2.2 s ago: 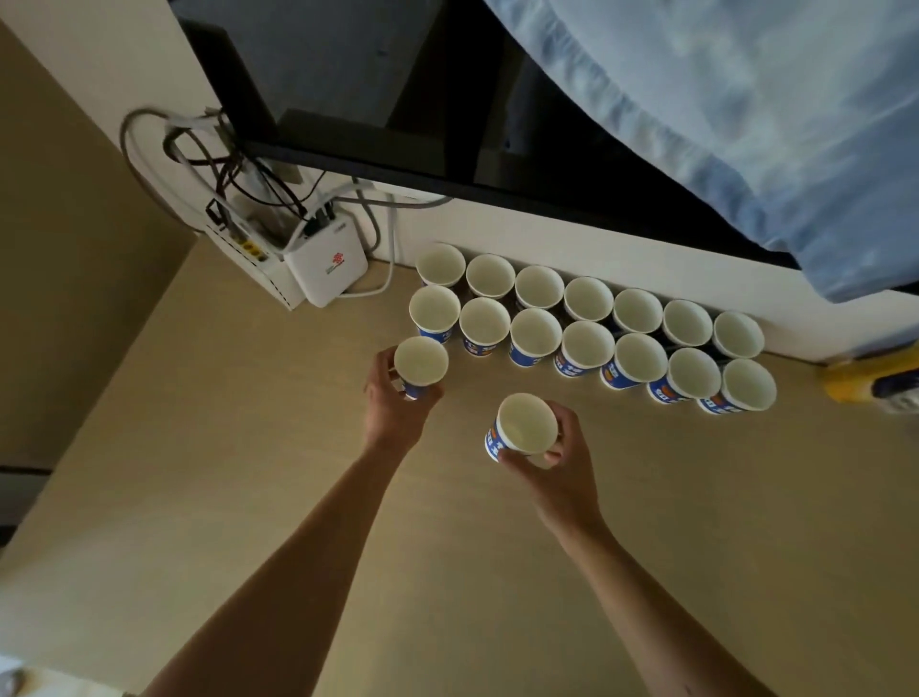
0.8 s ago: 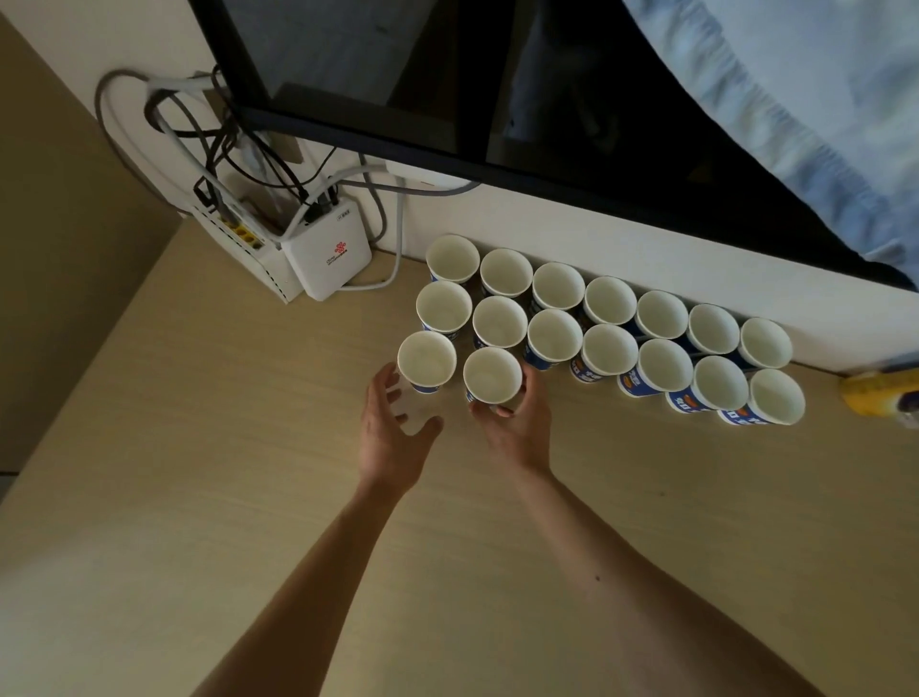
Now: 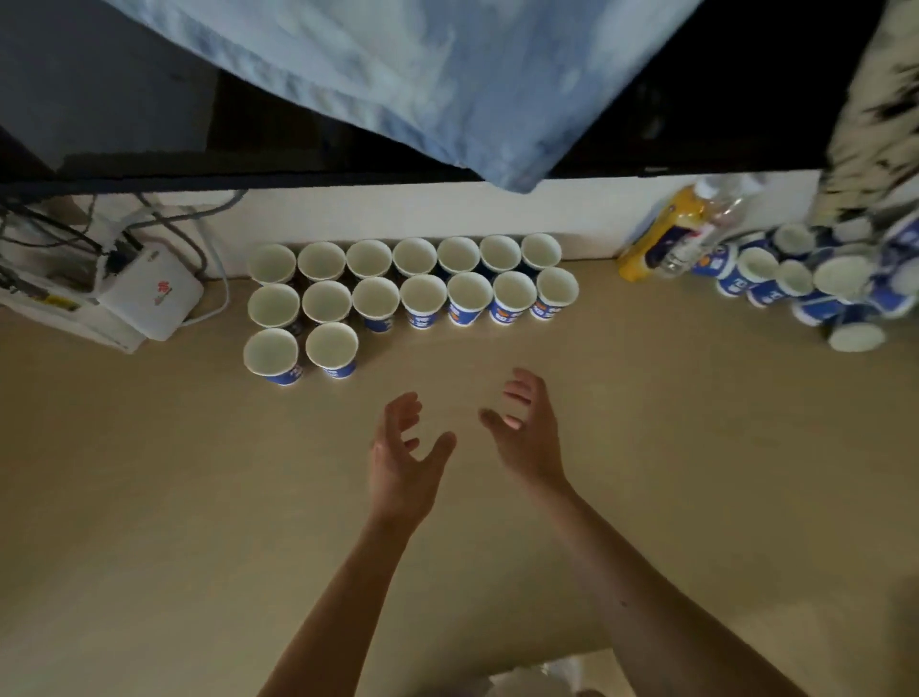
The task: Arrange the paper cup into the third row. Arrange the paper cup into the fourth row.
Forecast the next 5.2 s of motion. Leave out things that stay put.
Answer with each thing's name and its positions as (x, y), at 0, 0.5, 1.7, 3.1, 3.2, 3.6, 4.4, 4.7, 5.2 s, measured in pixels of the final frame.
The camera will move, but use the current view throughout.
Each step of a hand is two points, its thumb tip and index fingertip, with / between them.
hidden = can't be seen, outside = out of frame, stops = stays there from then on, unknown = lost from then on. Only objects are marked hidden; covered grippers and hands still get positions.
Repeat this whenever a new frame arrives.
left hand: (452, 435)/(417, 396) (746, 545)/(725, 504) outside outside outside outside outside outside outside
right hand: (482, 412)/(511, 372) (778, 510)/(790, 473) outside outside outside outside outside outside outside

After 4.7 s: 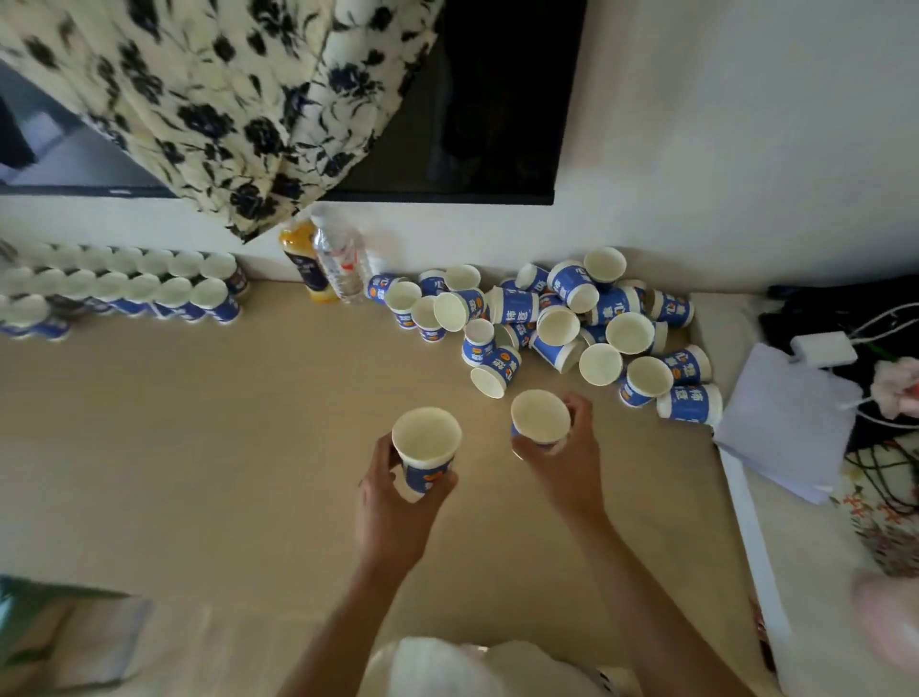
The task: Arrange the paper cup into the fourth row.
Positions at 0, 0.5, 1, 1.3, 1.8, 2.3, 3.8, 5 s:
blue and white paper cup: (427, 446) (94, 545) outside outside outside outside outside (108, 318)
blue and white paper cup: (538, 421) (303, 463) (133, 490) (104, 429) (63, 375) (60, 329) (74, 313) (74, 313)
left hand: (452, 479)/(424, 441) (179, 550)/(116, 522) outside outside outside outside outside outside
right hand: (513, 438)/(554, 402) (245, 510)/(286, 453) (46, 545)/(114, 477) (39, 460)/(88, 411) (13, 395)/(58, 358) (25, 342)/(59, 317) (14, 350)/(48, 335) (94, 333)/(121, 315)

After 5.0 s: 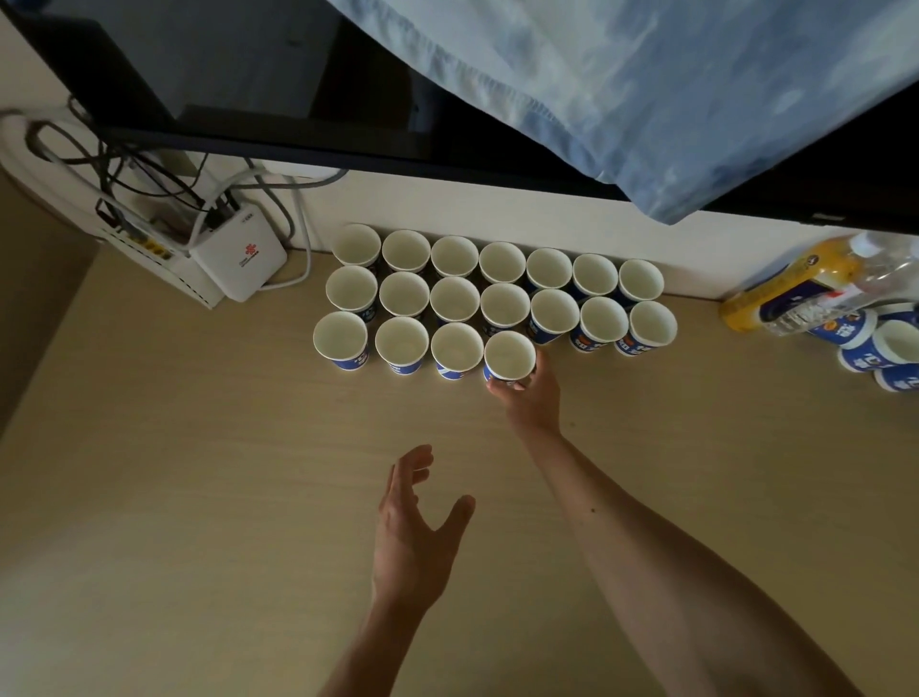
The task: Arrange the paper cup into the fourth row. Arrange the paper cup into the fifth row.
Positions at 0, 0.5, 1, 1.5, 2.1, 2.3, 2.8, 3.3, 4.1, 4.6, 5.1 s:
left hand: (470, 500)/(432, 451) (472, 505)/(436, 456) (588, 497)/(554, 442) (872, 581)/(857, 531) outside outside outside outside outside outside outside
right hand: (489, 380)/(512, 351) (496, 394)/(530, 354) (612, 463)/(651, 424) (879, 506)/(907, 472) outside outside outside outside outside outside outside

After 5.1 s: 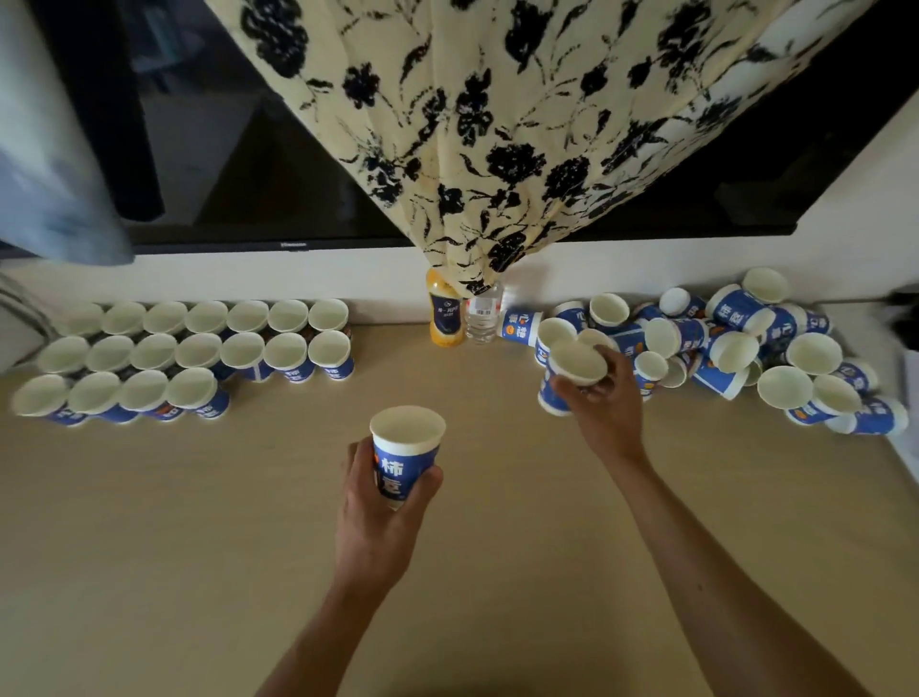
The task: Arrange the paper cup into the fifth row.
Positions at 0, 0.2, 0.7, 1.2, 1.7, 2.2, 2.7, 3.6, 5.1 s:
blue and white paper cup: (405, 450) (321, 460) (162, 470) (116, 462) (122, 453) (165, 439) (225, 416) (283, 392) (284, 393)
blue and white paper cup: (572, 374) (474, 402) (267, 417) (234, 396) stops
left hand: (437, 472)/(409, 443) (354, 486)/(314, 448) (196, 493)/(148, 461) (147, 486)/(103, 453) (150, 473)/(112, 444) (189, 465)/(149, 438) (223, 468)/(192, 421) (194, 475)/(168, 441) (488, 497)/(468, 453)
right hand: (551, 381)/(586, 353) (459, 422)/(487, 385) (255, 439)/(281, 401) (220, 414)/(246, 382) (226, 408)/(249, 377) (251, 434)/(268, 406) (203, 437)/(240, 401) (267, 410)/(292, 381) (584, 412)/(617, 380)

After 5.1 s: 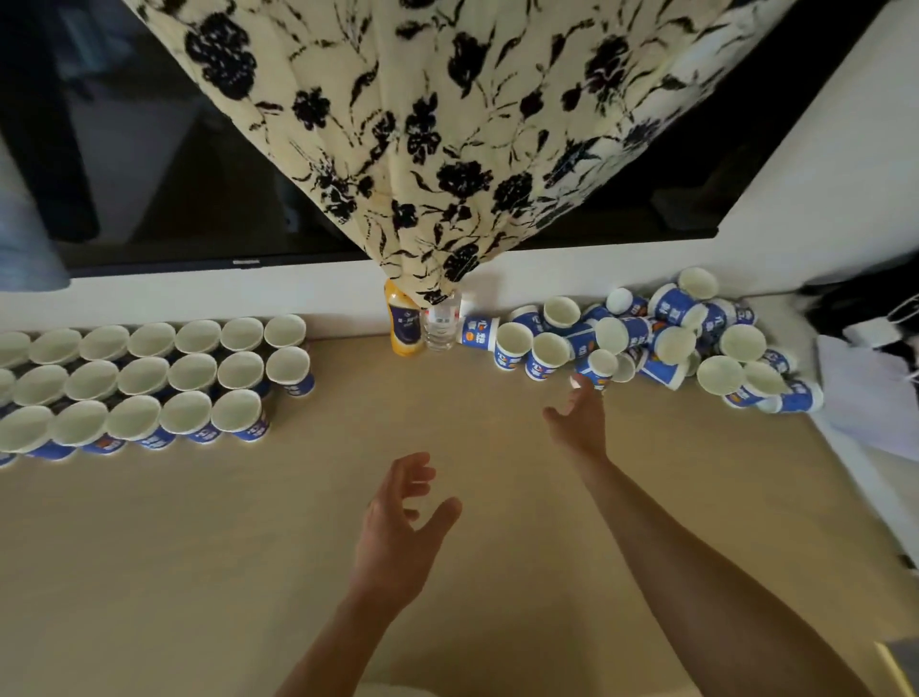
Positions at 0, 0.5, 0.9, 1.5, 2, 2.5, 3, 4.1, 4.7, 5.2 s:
blue and white paper cup: (547, 355) (542, 352) (545, 359) (502, 414) (459, 414) (391, 435) (291, 478) (184, 477) (158, 492) outside
blue and white paper cup: (511, 345) (511, 345) (511, 345) (511, 345) (511, 342) (504, 367) (383, 433) (287, 405) stops
left hand: (456, 501)/(434, 460) (446, 502)/(426, 462) (473, 483)/(451, 441) (529, 438)/(499, 394) (483, 434)/(456, 391) (420, 457)/(388, 417) (320, 498)/(282, 463) (202, 492)/(161, 458) (178, 502)/(134, 478) (4, 536)/outside
right hand: (543, 411)/(572, 378) (531, 371)/(555, 324) (538, 371)/(564, 329) (499, 425)/(503, 357) (500, 357)/(528, 315) (488, 377)/(516, 347) (370, 455)/(388, 411) (269, 424)/(296, 386) (271, 480)/(306, 440) (144, 514)/(169, 468)

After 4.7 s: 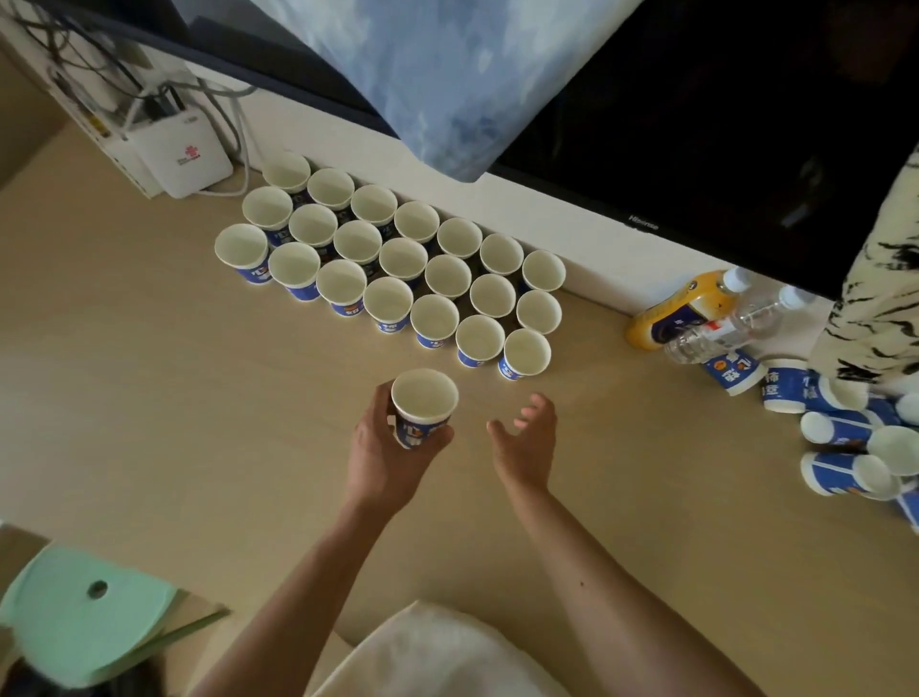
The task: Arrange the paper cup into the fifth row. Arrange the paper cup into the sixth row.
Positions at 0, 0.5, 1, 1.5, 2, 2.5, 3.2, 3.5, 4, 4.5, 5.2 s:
blue and white paper cup: (422, 404) (261, 355) (233, 303) (237, 297) (240, 295) (235, 296) (235, 296) (235, 296) hidden hidden hidden
blue and white paper cup: (847, 474) (847, 474) (847, 474) (847, 474) (847, 474) (847, 474) (847, 474) (847, 474) (841, 470) (819, 486) (783, 452)
left hand: (451, 432)/(417, 387) (288, 377)/(243, 342) (250, 322)/(212, 295) (250, 315)/(213, 285) (258, 320)/(212, 284) (347, 396)/(312, 359) (656, 528)/(644, 482) (735, 556)/(725, 512) (780, 559)/(768, 512) (780, 566)/(771, 523) (865, 503)/(797, 455)
right hand: (490, 423)/(530, 398) (390, 407)/(417, 372) (327, 375)/(351, 340) (314, 370)/(342, 336) (323, 371)/(354, 338) (382, 386)/(414, 356) (660, 483)/(686, 462) (764, 506)/(792, 493) (823, 499)/(867, 474) (836, 488)/(875, 483) (828, 520)/(835, 462)

